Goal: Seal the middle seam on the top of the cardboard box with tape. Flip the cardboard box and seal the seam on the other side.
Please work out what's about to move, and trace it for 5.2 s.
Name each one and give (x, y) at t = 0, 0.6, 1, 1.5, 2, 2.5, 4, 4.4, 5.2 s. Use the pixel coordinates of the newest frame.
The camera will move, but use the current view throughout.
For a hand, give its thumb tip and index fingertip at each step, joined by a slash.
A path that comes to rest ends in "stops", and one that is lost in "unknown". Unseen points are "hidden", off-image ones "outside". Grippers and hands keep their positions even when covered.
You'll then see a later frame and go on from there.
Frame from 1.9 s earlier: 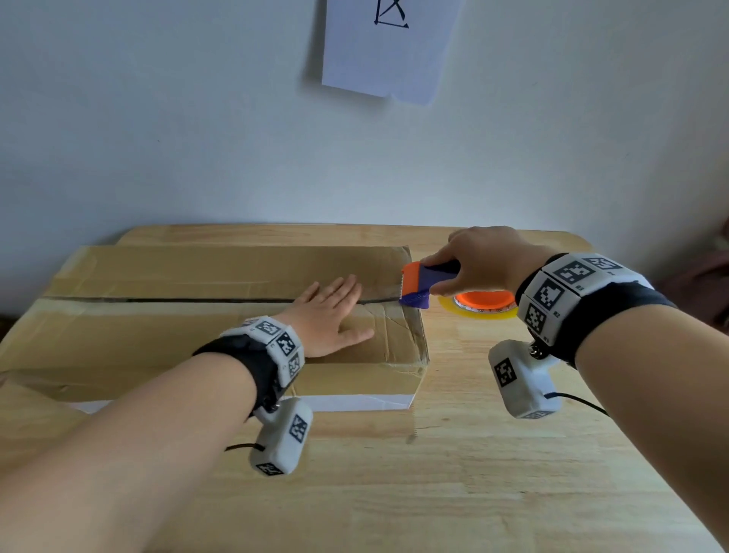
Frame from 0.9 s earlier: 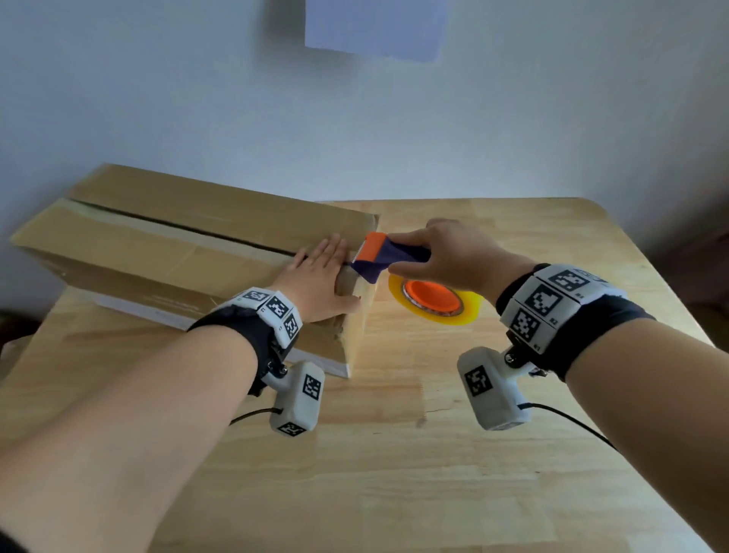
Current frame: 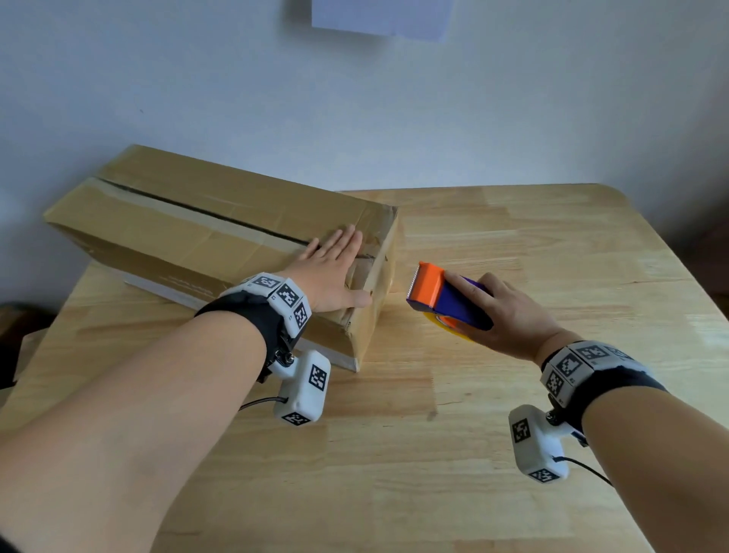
long brown cardboard box: (228, 242) (229, 240) (231, 239) (231, 238) (234, 235) (235, 239) (235, 249) (252, 276) (252, 269)
orange and purple tape dispenser with yellow roll: (450, 302) (457, 307) (471, 328) (449, 321) (491, 309) (480, 318) (471, 364) stops
left hand: (373, 293)/(359, 233) (387, 259)/(370, 223) (386, 260)/(371, 224) (384, 261)/(370, 222) (384, 265)/(382, 218) (395, 326)/(388, 283) (268, 264)/(231, 239) (262, 307)/(225, 278) (256, 331)/(209, 289)
right hand: (453, 328)/(449, 267) (451, 331)/(458, 270) (456, 324)/(442, 276) (431, 312)/(430, 302) (480, 299)/(488, 266) (468, 306)/(478, 278) (345, 242)/(349, 210) (337, 305)/(347, 253) (319, 310)/(325, 276)

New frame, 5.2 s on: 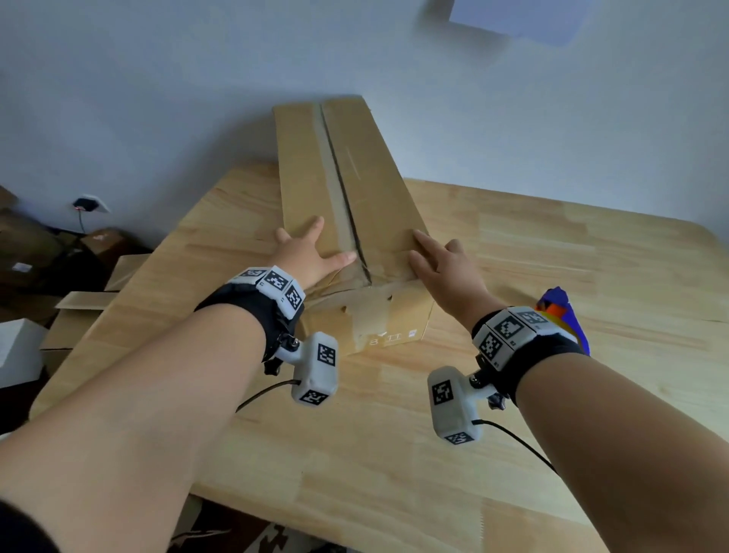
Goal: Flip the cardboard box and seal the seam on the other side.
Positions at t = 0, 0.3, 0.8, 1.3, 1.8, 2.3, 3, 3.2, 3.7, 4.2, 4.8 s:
orange and purple tape dispenser with yellow roll: (560, 319) (560, 319) (547, 336) (533, 300) (430, 228) (315, 272) (312, 302) (319, 292) (327, 289) stops
left hand: (356, 254)/(321, 216) (384, 243)/(369, 220) (480, 255)/(473, 257) (474, 238)/(458, 255) (385, 163)/(378, 198) (292, 232)/(288, 238) (256, 292)/(240, 312) (256, 298)/(244, 319) (259, 304)/(251, 320) (277, 315)/(278, 328) (294, 308)/(293, 332)
right hand: (412, 250)/(419, 228) (481, 262)/(492, 240) (550, 343)/(581, 323) (540, 315)/(557, 287) (462, 245)/(462, 193) (357, 277)/(348, 197) (347, 295)/(318, 244) (348, 287)/(317, 243) (349, 287)/(319, 248) stops

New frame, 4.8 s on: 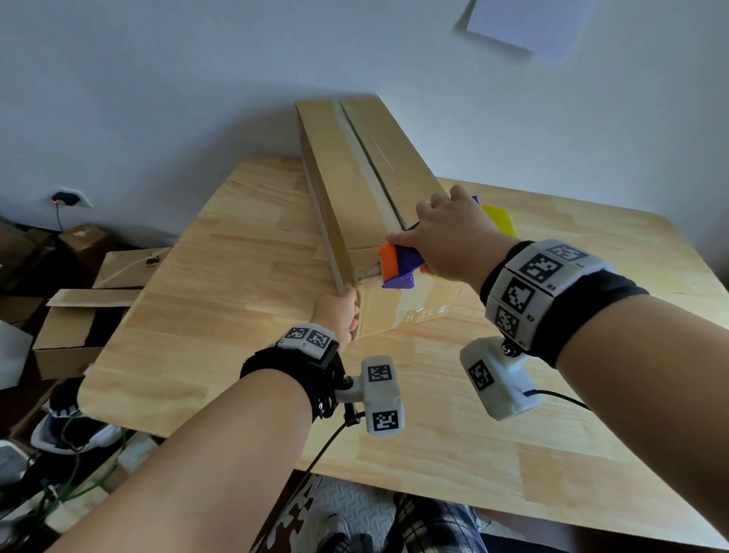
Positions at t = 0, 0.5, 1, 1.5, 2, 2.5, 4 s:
orange and purple tape dispenser with yellow roll: (431, 253) (430, 253) (429, 255) (429, 254) (429, 254) (427, 255) (479, 247)
left hand: (354, 283)/(358, 304) (347, 284)/(353, 287) (355, 286)/(359, 247) (359, 298)/(357, 275) (365, 286)/(368, 266) (373, 275)/(377, 238) (381, 290)/(374, 272)
right hand: (417, 260)/(387, 230) (415, 258)/(386, 229) (415, 258)/(389, 229) (415, 260)/(387, 228) (414, 259)/(392, 230) (415, 257)/(387, 231) (457, 248)/(434, 238)

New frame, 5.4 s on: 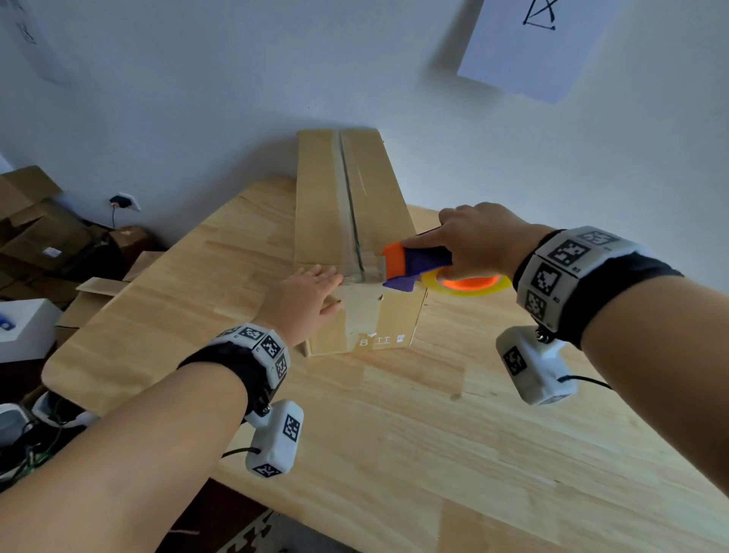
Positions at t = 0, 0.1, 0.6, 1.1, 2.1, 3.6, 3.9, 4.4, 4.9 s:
long brown cardboard box: (354, 236) (355, 236) (355, 234) (356, 232) (362, 227) (369, 225) stops
orange and purple tape dispenser with yellow roll: (444, 268) (444, 267) (447, 271) (485, 250) (491, 274) (535, 305) (516, 319) (479, 345) (482, 342)
left hand: (343, 298)/(344, 267) (342, 301)/(343, 267) (377, 292)/(382, 257) (368, 290)/(378, 259) (420, 301)/(417, 258) (427, 283)/(436, 271) (421, 293)/(426, 286) (433, 295)/(433, 289) (450, 285)/(449, 281)
right hand: (430, 269)/(395, 236) (430, 268)/(393, 239) (428, 286)/(394, 243) (464, 255)/(423, 223) (474, 276)/(444, 241) (494, 307)/(495, 303) (499, 307)/(501, 274) (475, 333)/(491, 332) (443, 302)/(453, 253)

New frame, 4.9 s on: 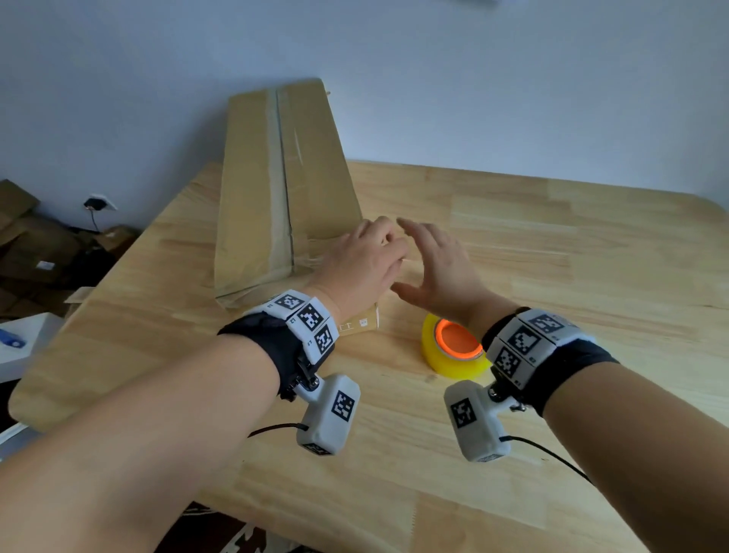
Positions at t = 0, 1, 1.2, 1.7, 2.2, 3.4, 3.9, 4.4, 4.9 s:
long brown cardboard box: (289, 205) (269, 224) (267, 228) (263, 226) (270, 224) (281, 213) stops
left hand: (394, 265)/(393, 261) (234, 304)/(241, 274) (237, 306)/(242, 272) (248, 298)/(244, 287) (276, 286)/(272, 253) (360, 263)/(351, 229) stops
right hand: (392, 285)/(400, 224) (282, 299)/(269, 274) (277, 295)/(278, 292) (272, 290)/(271, 295) (315, 296)/(306, 263) (359, 279)/(378, 226) (386, 276)/(388, 277) (390, 284)/(393, 287) (398, 281)/(383, 263)

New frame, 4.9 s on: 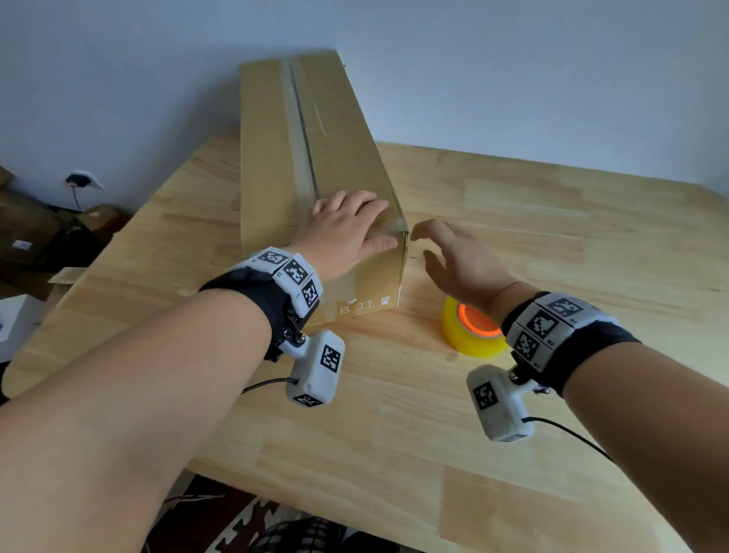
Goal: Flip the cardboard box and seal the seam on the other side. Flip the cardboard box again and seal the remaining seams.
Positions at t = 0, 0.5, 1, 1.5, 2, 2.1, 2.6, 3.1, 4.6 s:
long brown cardboard box: (314, 180) (308, 182) (307, 179) (307, 182) (324, 180) (326, 181) (295, 180) (354, 164) (345, 173)
left hand: (394, 240)/(385, 199) (361, 252)/(361, 206) (373, 248)/(358, 202) (278, 271)/(279, 231) (359, 283)/(376, 236) (387, 300)/(407, 245) (322, 232)/(354, 193) (443, 193)/(443, 162) (255, 167)/(229, 137)
right hand: (431, 255)/(416, 236) (387, 240)/(391, 239) (382, 266)/(368, 219) (396, 263)/(373, 217) (427, 227)/(430, 207) (441, 225)/(469, 207) (437, 217)/(469, 185) (450, 171)/(460, 154) (405, 192)/(408, 170)

